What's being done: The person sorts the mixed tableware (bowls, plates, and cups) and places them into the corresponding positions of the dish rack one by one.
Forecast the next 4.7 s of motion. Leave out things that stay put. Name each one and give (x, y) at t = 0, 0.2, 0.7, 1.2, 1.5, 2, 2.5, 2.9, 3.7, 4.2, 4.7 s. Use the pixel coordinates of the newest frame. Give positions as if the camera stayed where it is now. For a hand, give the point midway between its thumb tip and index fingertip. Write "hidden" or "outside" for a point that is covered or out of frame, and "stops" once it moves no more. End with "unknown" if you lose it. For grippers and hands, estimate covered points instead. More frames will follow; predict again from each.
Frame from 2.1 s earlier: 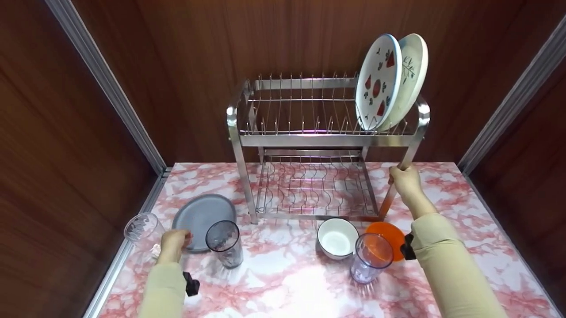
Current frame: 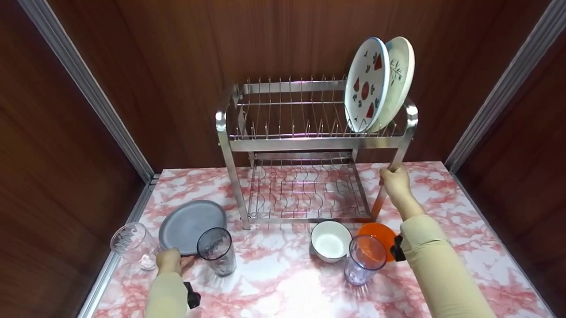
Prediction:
gray plate: (192, 226) (192, 224) (188, 219) (185, 210) (184, 205) (180, 201) (180, 208) (183, 214) (214, 216) (244, 214) (274, 218)
left hand: (175, 248) (176, 245) (177, 235) (174, 227) (174, 223) (168, 223) (167, 230) (166, 236) (188, 237) (217, 231) (245, 231)

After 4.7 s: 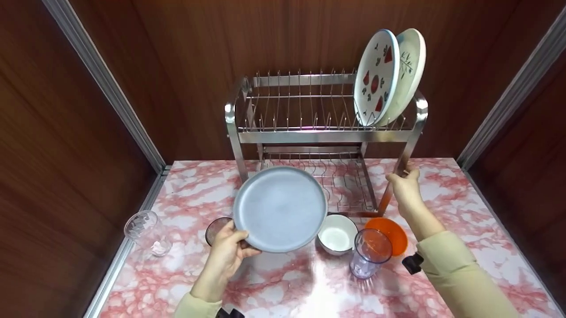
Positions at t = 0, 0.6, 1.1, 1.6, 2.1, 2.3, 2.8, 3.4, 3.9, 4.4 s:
gray plate: (280, 209) (304, 211) (316, 214) (324, 209) (334, 202) (336, 203) (341, 196) (351, 180) (352, 161) (352, 131)
left hand: (253, 221) (276, 220) (287, 220) (289, 207) (241, 175) (242, 172) (248, 167) (257, 170) stops
right hand: (402, 168) (348, 204) (355, 215) (363, 214) (371, 208) (373, 207) (380, 200) (390, 184) (392, 163) (394, 135)

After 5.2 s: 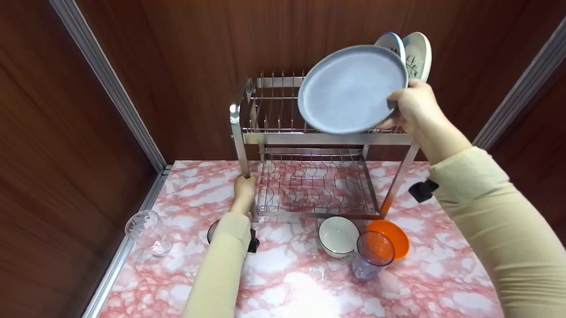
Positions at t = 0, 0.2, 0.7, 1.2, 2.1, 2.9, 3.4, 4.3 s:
gray plate: (353, 89) (355, 81) (371, 63) (375, 58) (366, 75) (365, 81) stops
right hand: (395, 89) (397, 81) (410, 61) (414, 49) (394, 61) (391, 67) stops

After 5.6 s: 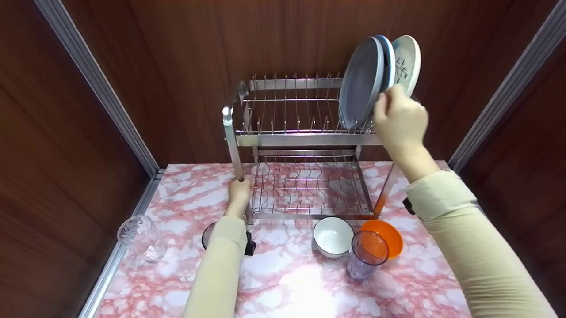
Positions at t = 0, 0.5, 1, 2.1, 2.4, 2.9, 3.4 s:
right hand: (390, 93) (433, 130) (402, 157) (395, 165) (394, 166) (392, 178) (402, 211)

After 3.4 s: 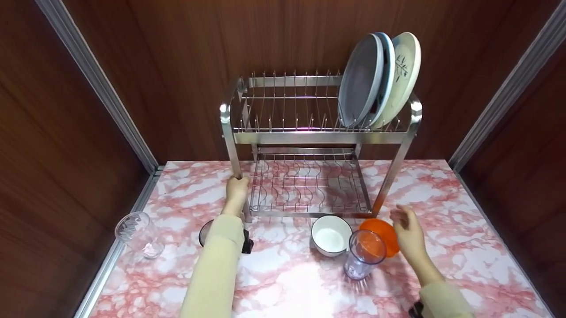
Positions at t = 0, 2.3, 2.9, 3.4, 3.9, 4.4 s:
translucent purple tumbler: (364, 255) (372, 244) (346, 199) (339, 166) (339, 158) (340, 160)
right hand: (400, 209) (367, 251) (360, 210) (355, 172) (356, 159) (356, 153)

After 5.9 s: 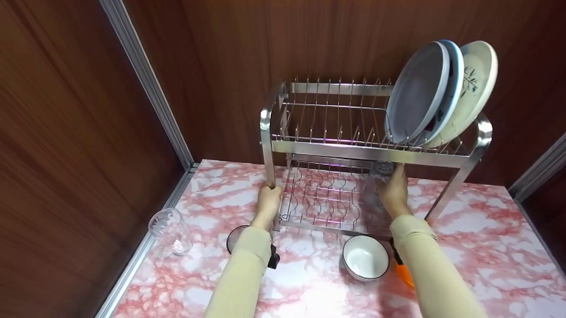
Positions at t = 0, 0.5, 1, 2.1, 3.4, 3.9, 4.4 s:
left hand: (284, 185) (284, 186) (284, 185) (283, 187) (243, 190) (233, 244) (239, 249)
right hand: (390, 167) (395, 170) (398, 180) (453, 189) (441, 196) stops

